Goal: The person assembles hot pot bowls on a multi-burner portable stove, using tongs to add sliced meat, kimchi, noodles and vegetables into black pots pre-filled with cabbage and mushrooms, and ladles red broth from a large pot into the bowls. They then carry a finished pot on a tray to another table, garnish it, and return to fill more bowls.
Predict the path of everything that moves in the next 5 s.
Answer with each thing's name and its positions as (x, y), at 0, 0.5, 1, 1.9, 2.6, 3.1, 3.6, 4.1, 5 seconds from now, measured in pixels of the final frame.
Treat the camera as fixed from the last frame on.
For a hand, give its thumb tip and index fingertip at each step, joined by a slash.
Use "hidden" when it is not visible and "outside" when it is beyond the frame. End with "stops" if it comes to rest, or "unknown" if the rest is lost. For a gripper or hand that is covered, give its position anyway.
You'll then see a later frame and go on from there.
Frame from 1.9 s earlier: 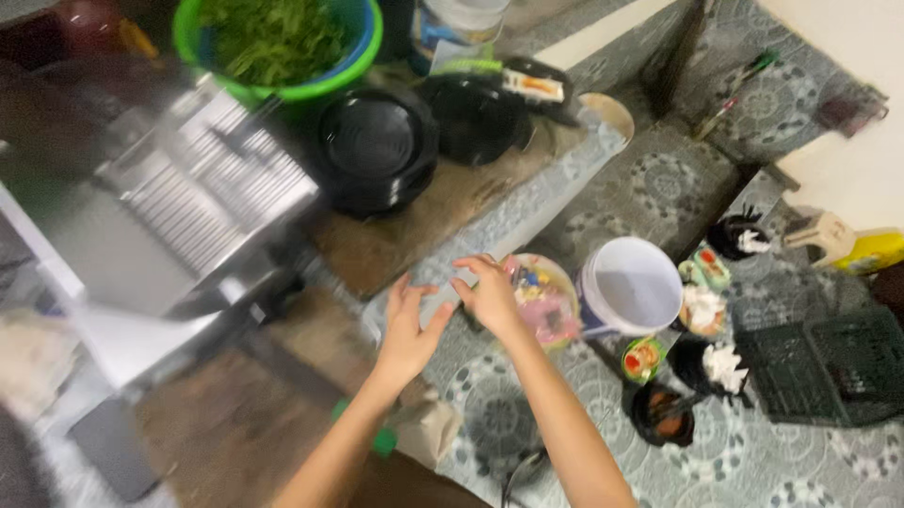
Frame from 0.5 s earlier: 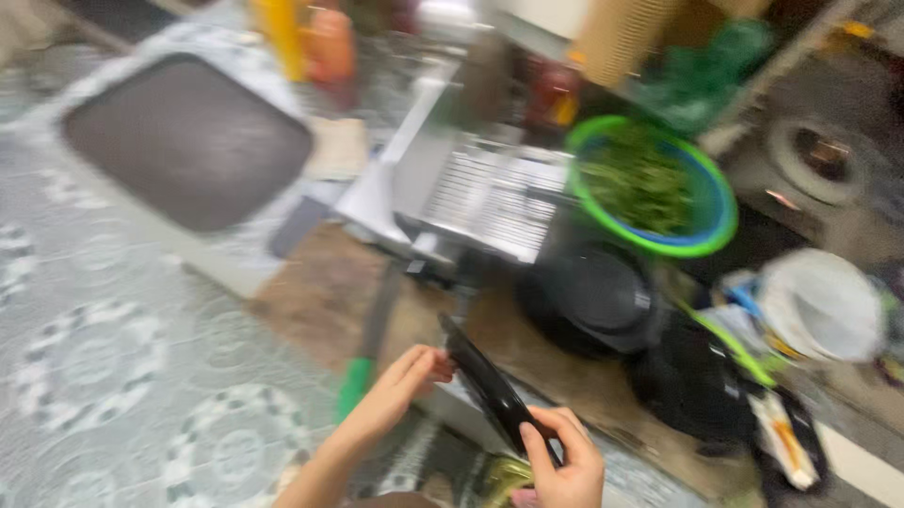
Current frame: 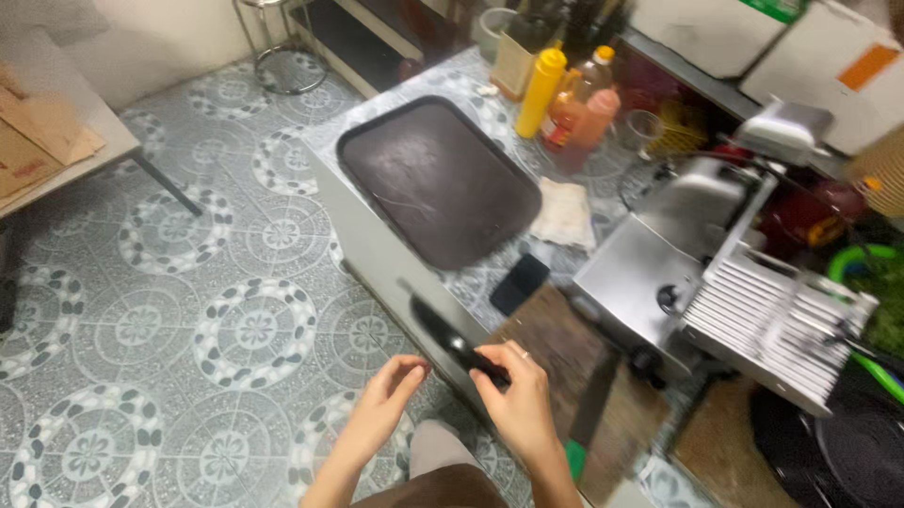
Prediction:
black plastic underplate: (455, 343) (479, 204) (489, 219) (481, 192) stops
black spoon: hidden hidden hidden hidden (462, 65) (447, 57) (441, 104) (437, 177) (417, 146)
pair of black chopsticks: hidden hidden hidden hidden hidden (599, 46) (447, 156) (439, 192) hidden
left hand: (418, 371)/(426, 367) (390, 252)/(395, 257) (415, 228)/(419, 196) (426, 223)/(438, 208) (475, 110)/(481, 119) (460, 106)/(465, 114) (460, 169)/(465, 167) (427, 220)/(430, 190) (382, 192)/(410, 210)
right hand: (474, 368)/(481, 349) (464, 241)/(464, 238) (457, 241)/(465, 240) (573, 61)/(576, 51) (589, 76)/(601, 63) (607, 42)/(610, 39) (483, 130)/(484, 129) (455, 282)/(462, 279) (387, 213)/(392, 193)

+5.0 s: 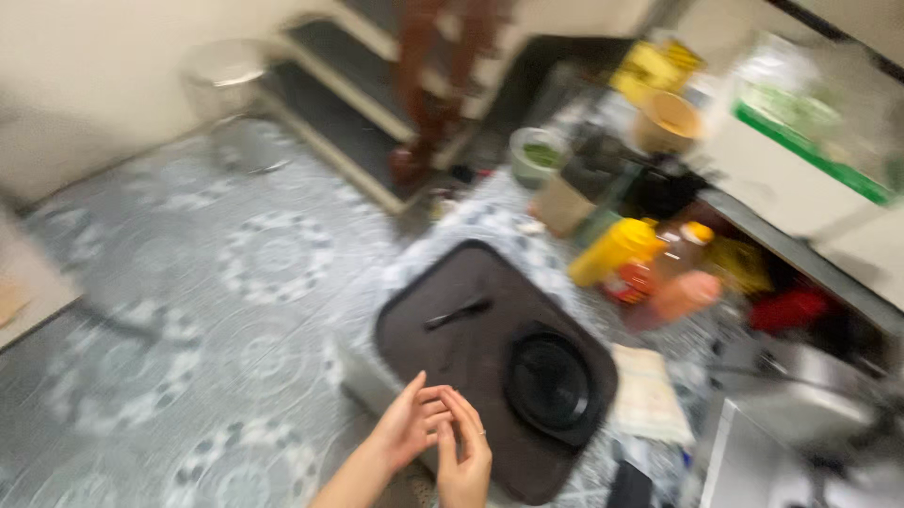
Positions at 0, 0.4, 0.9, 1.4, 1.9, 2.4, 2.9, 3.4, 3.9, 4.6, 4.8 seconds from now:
left hand: (420, 374)/(452, 389) outside/(136, 470) outside outside unknown
right hand: (445, 429)/(447, 401) outside/(220, 478) outside outside unknown

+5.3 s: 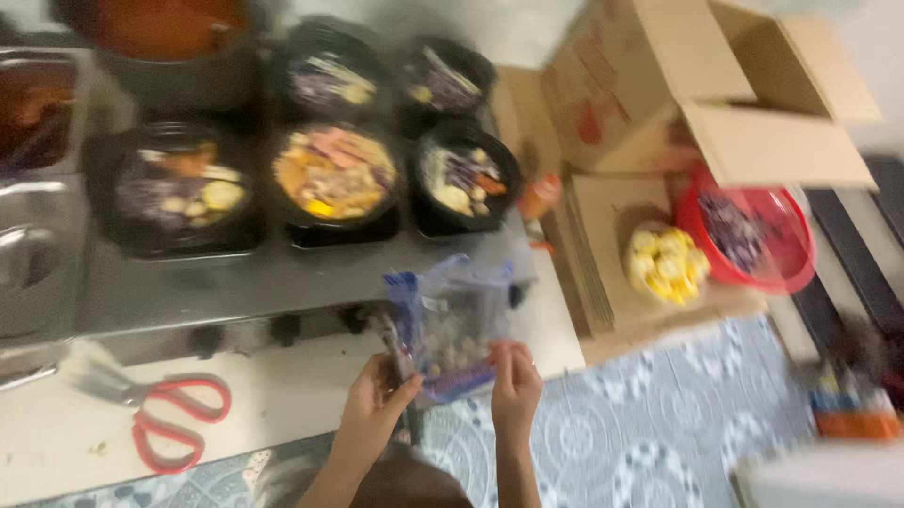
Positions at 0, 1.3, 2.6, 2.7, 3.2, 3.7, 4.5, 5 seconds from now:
metal pot gripper: (401, 367) outside (181, 333) (183, 332) (197, 325) (218, 323) (246, 318) (262, 320)
long metal tongs: hidden (97, 128) (335, 196) (337, 193) (366, 179) (380, 177) (396, 233) (382, 222)
left hand: (415, 382)/(409, 366) (46, 392)/(52, 379) (234, 360)/(233, 339) (238, 358)/(235, 339) (247, 350)/(247, 331) (264, 349)/(258, 330) (286, 338)/(281, 321) (298, 339)/(295, 325)
right hand: (502, 348)/(490, 360) (121, 181)/(139, 168) (389, 250)/(390, 228) (394, 250)/(394, 228) (412, 226)/(418, 207) (426, 229)/(432, 207) (453, 280)/(451, 254) (443, 266)/(440, 241)

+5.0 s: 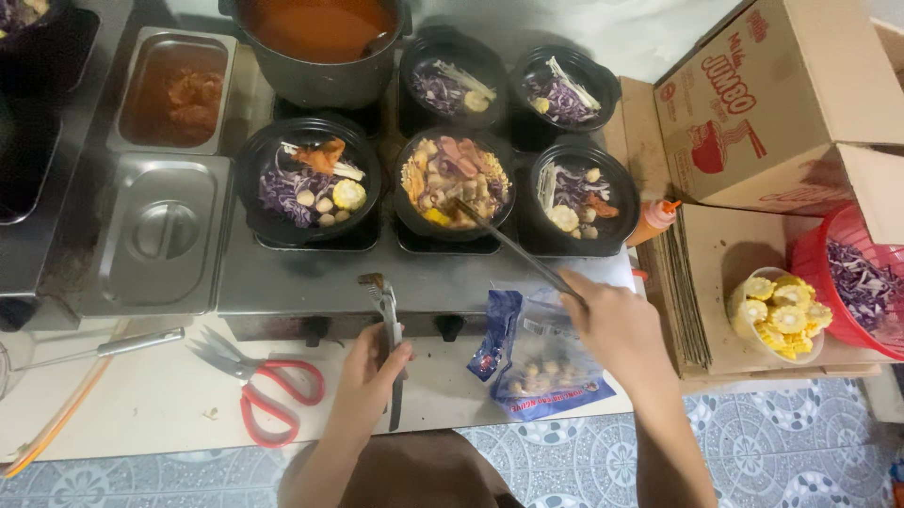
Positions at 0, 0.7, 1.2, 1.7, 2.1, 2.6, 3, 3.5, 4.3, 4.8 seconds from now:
metal pot gripper: (391, 334) (381, 343) (382, 340) (379, 337) (286, 346) (145, 375) (177, 363) (282, 355) (513, 254) (490, 237)
long metal tongs: (520, 251) (537, 240) (501, 218) (513, 228) (320, 231) (191, 232) (178, 261) (165, 275) stops
left hand: (406, 348)/(401, 331) (398, 357)/(393, 341) (397, 355)/(391, 339) (392, 352)/(387, 336) (307, 352)/(298, 345) (129, 376)/(154, 366) (172, 365)/(187, 360) (281, 363)/(287, 354) (516, 325)/(512, 306) (504, 291)/(508, 286)
right hand: (565, 298)/(562, 270) (580, 297)/(581, 265) (537, 266)/(542, 239) (549, 284)/(552, 256) (375, 296)/(382, 263) (219, 304)/(224, 273) (199, 338)/(229, 289) (267, 422)/(287, 418) (512, 267)/(510, 270) (491, 247)/(501, 254)

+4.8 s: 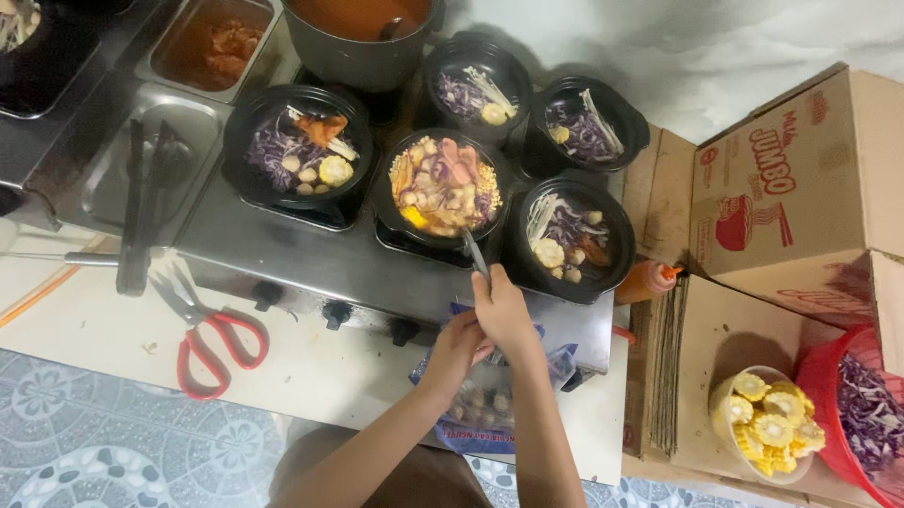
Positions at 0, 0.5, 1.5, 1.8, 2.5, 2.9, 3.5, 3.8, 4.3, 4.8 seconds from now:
metal pot gripper: (479, 264) (486, 271) (496, 281) (506, 294) outside outside outside outside outside outside
black pot of noodles, meat and sausage: (444, 188) (444, 189) (451, 191) (456, 194) (567, 404) outside outside outside outside outside
left hand: (477, 323)/(485, 317) (480, 317)/(496, 324) (385, 345)/(400, 354) (384, 349)/(399, 357) (364, 376)/(376, 388) outside outside outside outside outside
right hand: (476, 274)/(486, 283) (469, 272)/(482, 294) (487, 294)/(493, 296) (497, 311)/(500, 311) outside outside outside outside outside outside

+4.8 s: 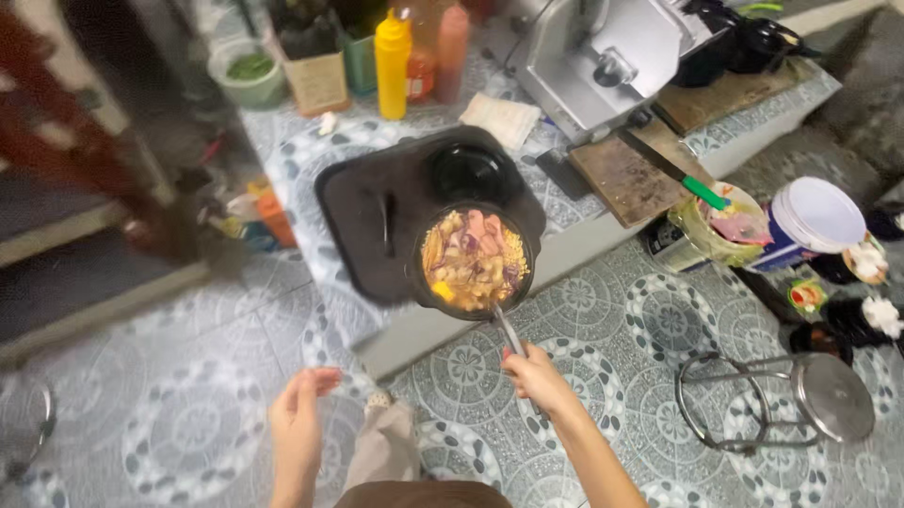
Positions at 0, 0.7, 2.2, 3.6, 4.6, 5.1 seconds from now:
metal pot gripper: (513, 340) (497, 283) (464, 272) (391, 310) (377, 301) (441, 347)
black pot of noodles, meat and sausage: (475, 261) (486, 199) (479, 193) stops
pinch of chopped green herbs: hidden hidden hidden hidden (386, 171) (487, 216)
left hand: (308, 374)/(333, 376) (339, 296)/(355, 309) (346, 282)/(352, 287) (264, 143)/(276, 137) (379, 170)/(384, 164) (479, 207)/(507, 205)
right hand: (504, 361)/(506, 360) (482, 292)/(485, 294) (461, 283)/(454, 282) (372, 324)/(375, 318) (357, 316)/(360, 307) (421, 365)/(425, 354)

